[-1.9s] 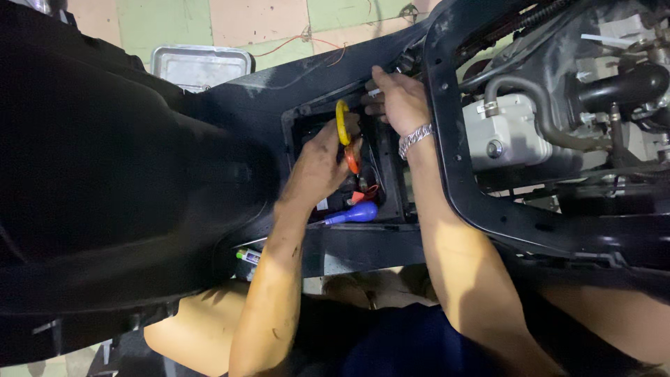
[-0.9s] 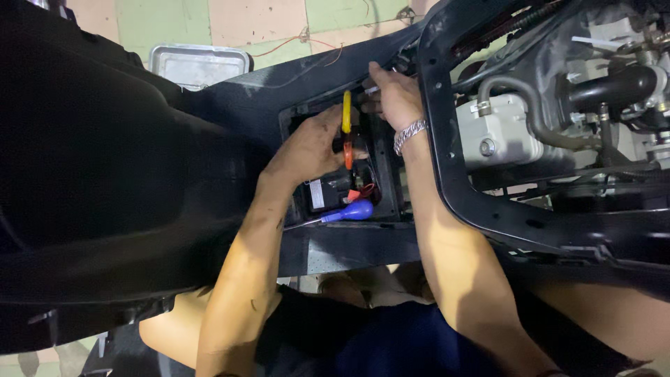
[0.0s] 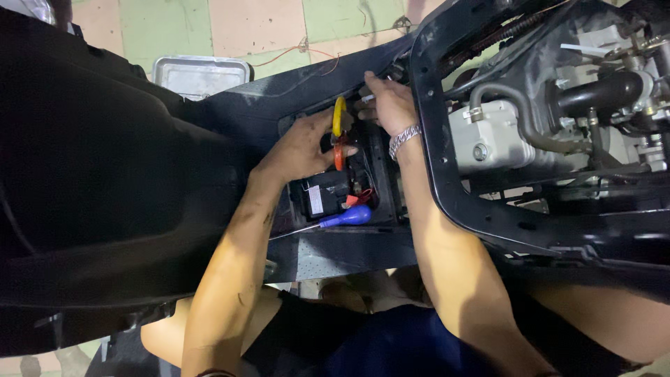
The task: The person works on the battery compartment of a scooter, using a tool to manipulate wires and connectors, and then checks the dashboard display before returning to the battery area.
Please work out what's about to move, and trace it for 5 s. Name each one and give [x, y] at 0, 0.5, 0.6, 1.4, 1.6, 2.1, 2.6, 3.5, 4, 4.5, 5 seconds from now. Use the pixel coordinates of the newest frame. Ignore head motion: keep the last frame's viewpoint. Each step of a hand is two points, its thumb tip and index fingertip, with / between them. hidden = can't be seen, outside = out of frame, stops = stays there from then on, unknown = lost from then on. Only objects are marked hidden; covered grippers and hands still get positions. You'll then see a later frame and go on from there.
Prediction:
scissors with red and yellow handles: [339, 140] [334, 145] [331, 146] [313, 150] [311, 148] [303, 152] [293, 164] [259, 173] [231, 173] [253, 174] [271, 188]
white wire connector: [367, 98] [366, 98] [366, 98] [359, 105] [358, 104] [360, 105] [357, 102] [339, 103] [358, 155] stops
left hand: [354, 155]/[348, 120] [349, 157]/[344, 123] [348, 163]/[343, 126] [344, 162]/[333, 117] [339, 155]/[328, 123] [334, 149]/[328, 124] [321, 164]/[312, 139] [316, 176]/[287, 161] [294, 179]/[270, 172] [300, 220]/[316, 196] [317, 226]/[318, 211]
right hand: [367, 73]/[363, 90] [367, 74]/[360, 91] [366, 72]/[360, 92] [360, 79]/[356, 98] [361, 78]/[358, 97] [363, 77]/[360, 96] [361, 76]/[357, 94] [355, 97]/[350, 93] [365, 110]/[381, 128] [365, 192]/[371, 180] [375, 191]/[381, 185]

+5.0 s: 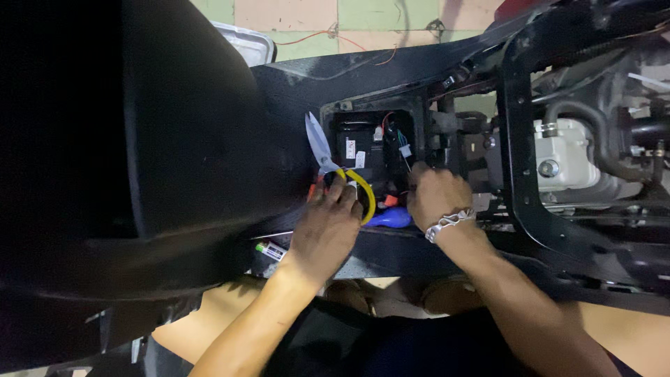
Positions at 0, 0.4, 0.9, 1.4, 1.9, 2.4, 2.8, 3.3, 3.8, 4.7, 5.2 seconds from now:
scissors with red and yellow handles: [331, 170] [317, 167] stops
white wire connector: [405, 151] [405, 151] [405, 151] [403, 121] [401, 92] [405, 91] [404, 84] [406, 85] [406, 83] [403, 83] [409, 78]
left hand: [354, 218]/[355, 202] [370, 193]/[372, 182] [383, 165]/[383, 156] [393, 131]/[389, 128] [387, 156]/[385, 152] [392, 152]/[386, 153] [392, 159]/[386, 157] [393, 173]/[391, 161] [384, 138]/[374, 121] [383, 120]/[372, 116] [392, 159]/[381, 150]
right hand: [414, 191]/[420, 186] [425, 194]/[427, 178] [417, 188]/[412, 171] [426, 135]/[429, 120] [386, 97]/[388, 109] [391, 97]/[391, 107] [390, 92]/[390, 102] [394, 91]/[394, 103] [392, 88]/[393, 97] [393, 87]/[393, 98] [398, 83]/[397, 97]

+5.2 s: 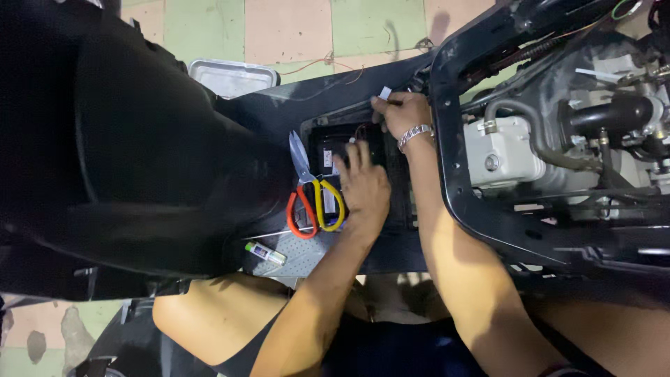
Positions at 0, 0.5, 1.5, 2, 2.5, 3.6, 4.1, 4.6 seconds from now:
left hand: [381, 170]/[371, 163] [380, 166]/[374, 163] [389, 152]/[373, 150] [389, 165]/[384, 170] [398, 155]/[396, 159] [361, 171]/[362, 168] [322, 118]/[317, 112] [324, 129]/[323, 121]

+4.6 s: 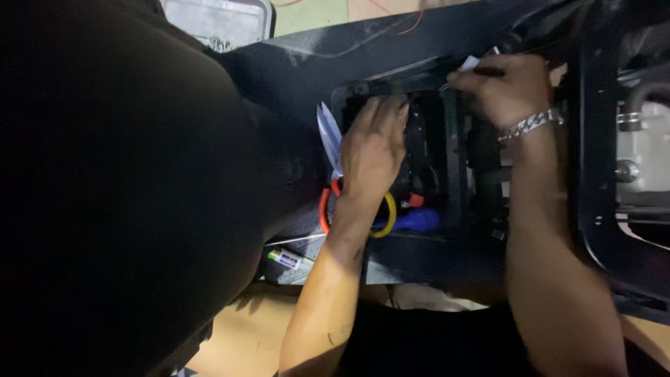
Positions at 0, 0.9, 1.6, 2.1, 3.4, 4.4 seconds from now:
white wire connector: [470, 64] [463, 72] [463, 66] [467, 59] [476, 79] [484, 65]
left hand: [404, 109]/[401, 97] [405, 124]/[405, 106] [403, 121]/[402, 102] [410, 111]/[413, 102] [417, 92]/[413, 85] [351, 226]/[341, 215]
right hand: [452, 80]/[464, 74] [447, 90]/[460, 81] [446, 81]/[456, 72] [450, 74]/[462, 65] [454, 82]/[465, 74] [465, 72]/[478, 70]

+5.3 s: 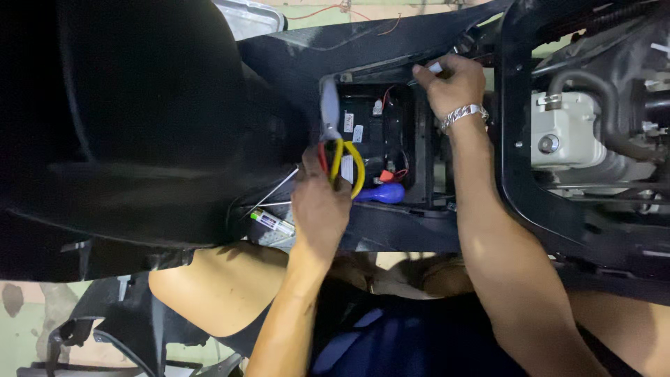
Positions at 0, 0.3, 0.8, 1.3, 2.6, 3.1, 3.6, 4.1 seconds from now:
scissors with red and yellow handles: [333, 140] [379, 147] [389, 126] [373, 120] [361, 100] [360, 105] [361, 74] [364, 69]
white wire connector: [435, 68] [437, 63] [431, 63] [427, 68] [407, 80] stops
left hand: [342, 177]/[313, 143] [379, 180]/[347, 151] [398, 144]/[387, 137] [398, 117]/[393, 123] [389, 109]/[391, 105] [398, 102]/[399, 103] [395, 89]/[394, 91] [392, 94]/[391, 93]
right hand: [417, 68]/[427, 71] [419, 62]/[429, 67] [414, 62]/[424, 67] [411, 68]/[422, 69] [406, 67]/[412, 67] stops

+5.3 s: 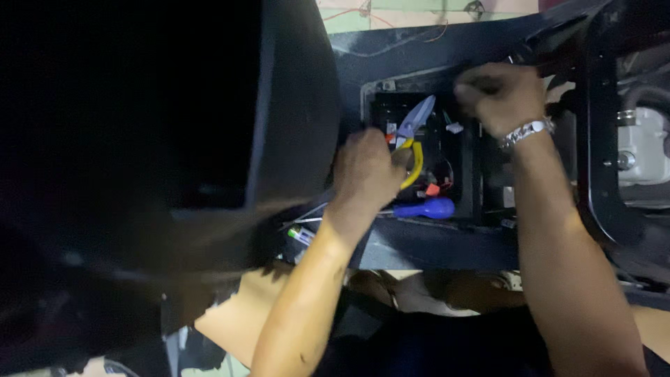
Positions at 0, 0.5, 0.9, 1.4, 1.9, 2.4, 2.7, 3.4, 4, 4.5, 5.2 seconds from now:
scissors with red and yellow handles: [403, 140] [382, 146] [384, 148] [389, 152] [381, 146] [381, 150] [381, 140] [380, 136] [405, 146] [439, 149] [392, 151]
left hand: [408, 154]/[382, 151] [390, 166]/[364, 160] [391, 169]/[365, 165] [396, 174]/[367, 158] [390, 167]/[361, 151] [388, 171]/[363, 154] [389, 162]/[362, 142] [390, 164]/[370, 136] [415, 176]/[406, 148] [455, 175]/[446, 144] [453, 121]/[450, 110]
right hand: [462, 93]/[467, 80] [475, 108]/[483, 111] [467, 88]/[470, 110] [470, 102]/[473, 108] [477, 98]/[471, 119] [435, 107]/[471, 96] [422, 119]/[472, 95] [399, 312]/[395, 303] [436, 247]/[434, 239] [432, 223]/[428, 216] [440, 228]/[438, 219]

